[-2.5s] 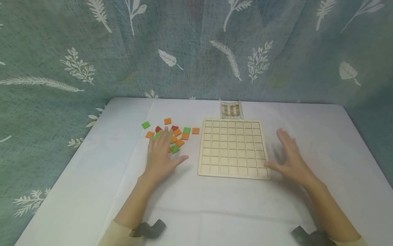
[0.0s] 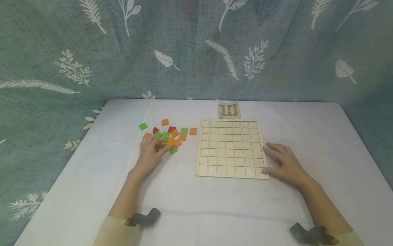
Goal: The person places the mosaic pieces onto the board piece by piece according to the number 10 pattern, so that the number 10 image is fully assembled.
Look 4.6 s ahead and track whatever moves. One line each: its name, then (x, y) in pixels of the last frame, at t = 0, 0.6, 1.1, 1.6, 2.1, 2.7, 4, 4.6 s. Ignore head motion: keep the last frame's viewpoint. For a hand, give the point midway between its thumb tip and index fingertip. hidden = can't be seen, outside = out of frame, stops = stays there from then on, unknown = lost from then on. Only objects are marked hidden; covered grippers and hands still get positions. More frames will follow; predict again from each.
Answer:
orange square tile: (171, 141) (188, 136) (201, 129) (206, 129) stops
orange square tile: (193, 131) (193, 131) (193, 131) (193, 131) (193, 131) (193, 131) (207, 131) (212, 136)
left hand: (163, 145) (181, 137) (194, 130) (198, 128) (197, 129) (187, 130) (200, 132) (205, 135)

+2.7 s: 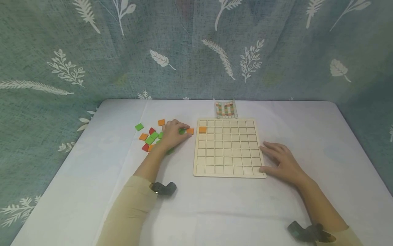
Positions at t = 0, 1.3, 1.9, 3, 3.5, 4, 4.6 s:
orange square tile: (190, 131) (204, 131) (209, 136) stops
orange square tile: (174, 144) (174, 144) (174, 144) (174, 144) (174, 144) (175, 144) (185, 145)
left hand: (184, 131) (197, 132) (202, 135) (185, 139) (171, 142) (169, 144) (180, 145)

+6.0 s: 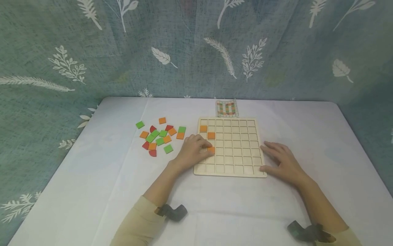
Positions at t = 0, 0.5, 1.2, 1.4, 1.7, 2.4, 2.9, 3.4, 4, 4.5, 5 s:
green square tile: (168, 149) (168, 149) (168, 149) (169, 148) (177, 145) (195, 137) (206, 132) (210, 128) stops
left hand: (205, 150) (194, 146) (162, 148) (162, 149) (169, 146) (187, 137) (198, 132) (203, 128) (201, 129) (185, 132) (167, 137)

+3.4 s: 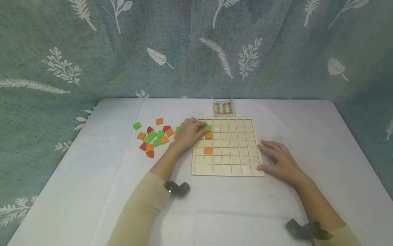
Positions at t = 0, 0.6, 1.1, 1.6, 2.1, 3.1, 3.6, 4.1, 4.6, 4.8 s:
orange square tile: (165, 140) (165, 140) (165, 140) (165, 140) (165, 140) (189, 154) (198, 158) stops
left hand: (200, 128) (198, 129) (182, 133) (165, 138) (159, 141) (183, 154) (192, 160) (191, 156) (178, 139) (175, 137)

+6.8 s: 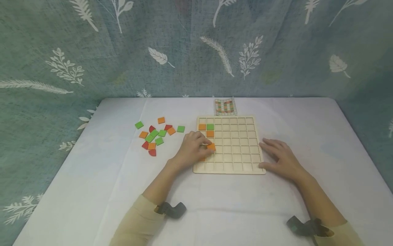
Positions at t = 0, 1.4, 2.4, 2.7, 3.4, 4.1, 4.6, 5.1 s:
orange square tile: (211, 147) (219, 157) stops
green square tile: (181, 128) (181, 128) (181, 128) (181, 128) (188, 131) (204, 137) (209, 140) (210, 140)
left hand: (205, 148) (213, 157) (187, 131) (177, 128) (182, 132) (197, 138) (203, 140) (203, 140)

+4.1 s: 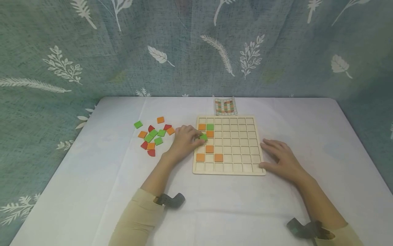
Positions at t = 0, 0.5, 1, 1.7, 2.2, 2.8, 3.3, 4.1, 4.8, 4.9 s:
green square tile: (158, 141) (158, 141) (158, 141) (158, 141) (158, 141) (161, 142) (177, 143) (202, 151) (208, 157) (209, 157)
left hand: (197, 138) (203, 141) (203, 141) (177, 141) (156, 141) (153, 143) (168, 145) (195, 153) (200, 157) (200, 158)

